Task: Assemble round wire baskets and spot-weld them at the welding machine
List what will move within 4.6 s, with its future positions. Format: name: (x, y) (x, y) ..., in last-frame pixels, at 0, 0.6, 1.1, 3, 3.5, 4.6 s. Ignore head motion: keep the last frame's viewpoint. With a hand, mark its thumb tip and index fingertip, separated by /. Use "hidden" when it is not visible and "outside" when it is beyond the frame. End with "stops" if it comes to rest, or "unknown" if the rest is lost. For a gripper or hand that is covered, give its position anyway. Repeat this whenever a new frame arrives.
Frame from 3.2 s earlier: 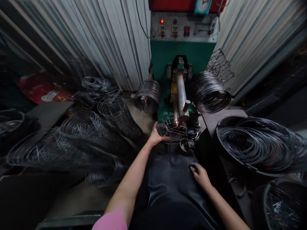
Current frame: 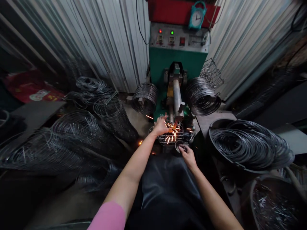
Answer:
round wire basket: (173, 134) (172, 139) (173, 139) (86, 177) (88, 179) (88, 179)
wire basket frame with grid base: hidden hidden hidden (161, 147) (163, 179) (172, 181)
left hand: (172, 130)/(168, 116) (171, 140)/(169, 123) unknown
right hand: (179, 146)/(178, 146) (181, 163)/(181, 166) (185, 130)/(183, 130) (168, 146)/(168, 147) (183, 163)/(183, 169) (228, 125)/(227, 129)

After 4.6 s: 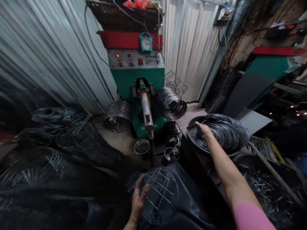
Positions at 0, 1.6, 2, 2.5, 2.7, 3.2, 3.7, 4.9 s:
wire basket frame with grid base: (160, 193) (156, 188) stops
large wire ring: hidden (185, 111) (182, 103) (188, 152) (175, 157) (157, 192) (157, 190) (155, 189)
smaller wire ring: hidden (116, 125) (116, 127) (99, 133) (93, 169) (119, 214) (125, 207) (126, 204)
left hand: (146, 185)/(144, 175) (126, 135)/(127, 132) (124, 140)/(127, 136) (90, 126)/(90, 124) (95, 148)/(95, 145) (136, 191)/(139, 190) (137, 184)/(140, 182) (144, 208)/(137, 181)
right hand: (196, 122)/(197, 125) (195, 111)/(198, 113) (191, 104)/(193, 102) (194, 136)/(196, 131) (187, 145)/(185, 140) (166, 170)/(167, 171) (170, 174)/(170, 174) (171, 176)/(167, 173)

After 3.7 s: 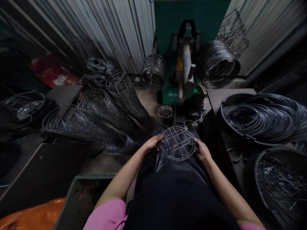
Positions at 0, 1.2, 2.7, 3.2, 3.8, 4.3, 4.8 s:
smaller wire ring: (153, 146) (153, 145) (154, 143) (157, 142) (156, 141) (154, 144) (142, 136)
left hand: (164, 135)/(165, 135) (166, 152)/(162, 134) (164, 135)/(165, 132) (165, 135)/(166, 132) (165, 136)/(167, 132) (164, 150)/(165, 132) (152, 130)/(147, 124)
right hand: (193, 138)/(192, 138) (192, 140)/(189, 138) (192, 140)/(191, 136) (192, 145)/(192, 138) (192, 145)/(189, 138) (190, 146)/(190, 139) (198, 143)/(196, 141)

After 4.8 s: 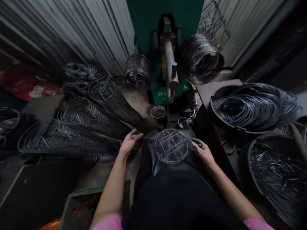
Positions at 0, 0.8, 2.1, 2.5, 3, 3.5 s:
smaller wire ring: (134, 143) (166, 131) (172, 143) stops
left hand: (144, 136)/(139, 129) (146, 130)/(147, 128) (160, 145)/(158, 137) (164, 150)/(158, 139) (164, 152)/(157, 139) (157, 142)/(157, 142)
right hand: (192, 142)/(190, 140) (181, 141)/(178, 140) (181, 132)/(178, 129) (181, 134)/(179, 130) (182, 135)/(181, 134) (186, 138)/(186, 142)

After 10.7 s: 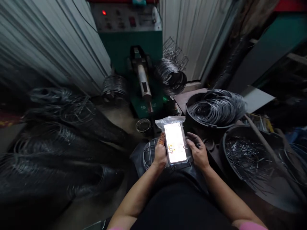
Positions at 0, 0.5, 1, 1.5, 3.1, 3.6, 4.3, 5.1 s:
right hand: (187, 139)/(187, 134) (188, 120)/(187, 121) (187, 118)/(186, 119) (180, 157)/(179, 147) (188, 139)/(184, 141) (190, 132)/(188, 134) (188, 135)/(188, 131) (181, 168)/(182, 154)

